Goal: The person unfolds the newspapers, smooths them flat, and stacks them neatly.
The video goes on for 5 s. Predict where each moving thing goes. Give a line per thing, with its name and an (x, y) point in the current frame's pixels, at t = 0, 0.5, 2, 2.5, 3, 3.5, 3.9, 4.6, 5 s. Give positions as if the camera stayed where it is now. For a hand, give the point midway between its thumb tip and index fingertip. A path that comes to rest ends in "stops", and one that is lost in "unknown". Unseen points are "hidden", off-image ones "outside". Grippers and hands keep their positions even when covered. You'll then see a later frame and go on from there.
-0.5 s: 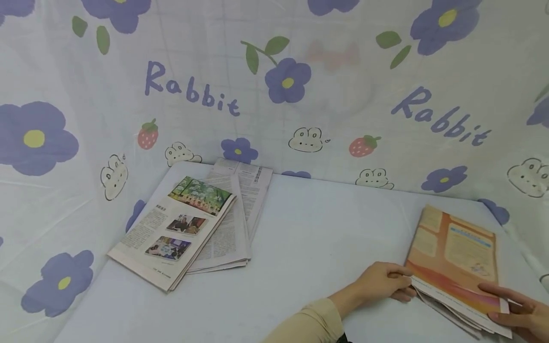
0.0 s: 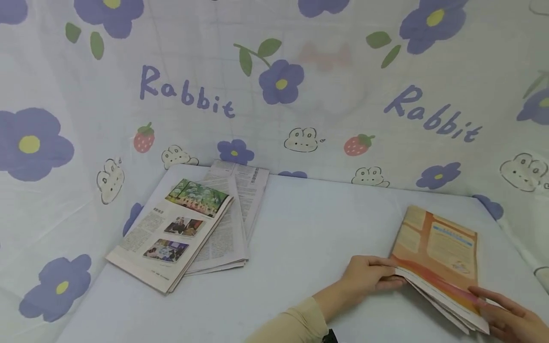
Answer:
orange-backed newspaper: (438, 264) (403, 272) (328, 266) (328, 266) (327, 267) (324, 267) (319, 270) (315, 269) (312, 267)
left hand: (391, 261) (357, 273) (294, 278) (294, 278) (294, 280) (302, 266) (337, 284) (336, 283) (334, 272)

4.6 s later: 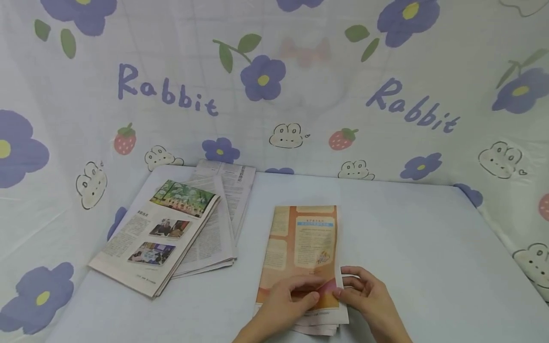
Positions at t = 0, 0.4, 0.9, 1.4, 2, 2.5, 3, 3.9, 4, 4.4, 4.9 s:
orange-backed newspaper: (302, 264) (299, 262) (300, 261) (301, 260) (304, 261) (305, 264) (308, 264) (326, 264) (328, 264) (328, 264) (325, 260)
left hand: (323, 276) (321, 266) (322, 272) (312, 267) (309, 267) (307, 266) (306, 265) (303, 263) (303, 262) (299, 259) (273, 245)
right hand: (335, 267) (328, 265) (322, 274) (325, 272) (330, 274) (334, 273) (335, 275) (358, 271) (360, 271) (363, 271) (389, 267)

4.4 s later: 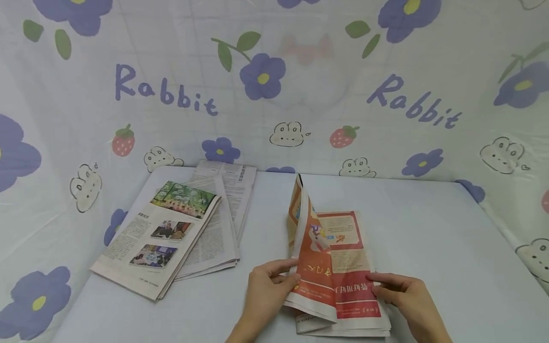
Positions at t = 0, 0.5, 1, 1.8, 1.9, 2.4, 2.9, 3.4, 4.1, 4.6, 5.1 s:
left hand: (302, 259) (275, 246) (268, 257) (267, 267) (267, 268) (268, 262) (267, 261) (267, 264) (269, 272) (270, 279) (271, 271)
right hand: (366, 270) (392, 265) (402, 264) (405, 272) stops

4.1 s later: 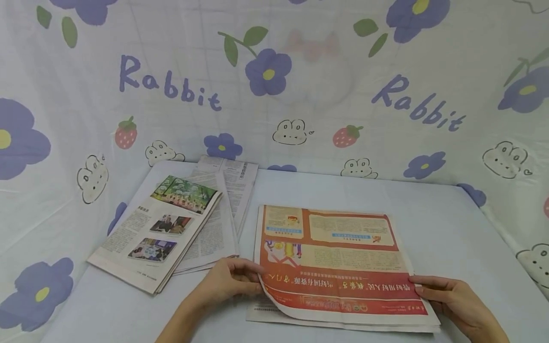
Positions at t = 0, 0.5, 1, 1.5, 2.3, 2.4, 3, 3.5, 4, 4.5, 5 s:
orange-backed newspaper: (335, 264) (336, 264) (336, 263) (335, 265) (331, 268) (331, 268) (330, 267) (328, 256) (327, 238) (326, 232) (322, 232)
left hand: (269, 270) (270, 276) (271, 269) (267, 258) (262, 251) (261, 251) (256, 243) (253, 203) (256, 172) (272, 192) (272, 194)
right hand: (403, 272) (403, 272) (402, 271) (402, 272) (409, 269) (408, 268) (415, 259) (426, 211) (406, 174) (394, 176) (379, 194)

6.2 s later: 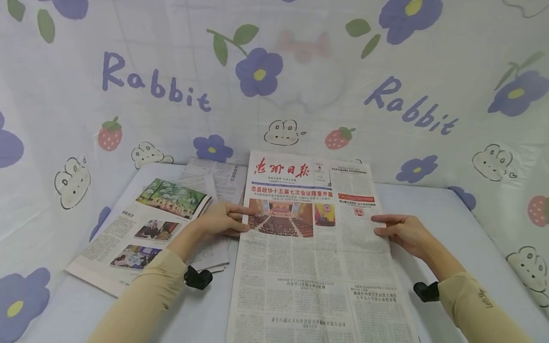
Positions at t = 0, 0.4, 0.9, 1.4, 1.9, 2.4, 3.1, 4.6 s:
left hand: (259, 217) (257, 223) (256, 224) (255, 223) (253, 220) (254, 219) (298, 275) (378, 267)
right hand: (367, 221) (366, 228) (368, 226) (368, 227) (368, 226) (370, 229) (385, 277) (371, 264)

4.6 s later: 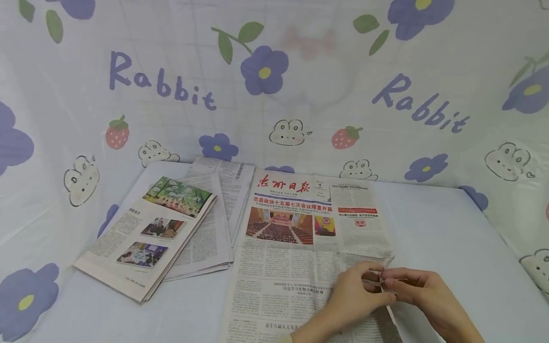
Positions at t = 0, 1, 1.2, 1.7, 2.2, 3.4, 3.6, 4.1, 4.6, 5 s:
orange-backed newspaper: (312, 257) (313, 256) (313, 256) (315, 257) (313, 257) (348, 265) (348, 262) (333, 261) (322, 262) (317, 261)
left hand: (385, 270) (384, 272) (387, 276) (379, 280) (378, 278) (347, 233) (318, 223) (259, 223) (227, 229) (210, 232)
right hand: (378, 266) (381, 267) (381, 268) (381, 271) (378, 277) (400, 267) (406, 266) (418, 268) (428, 267) (437, 269)

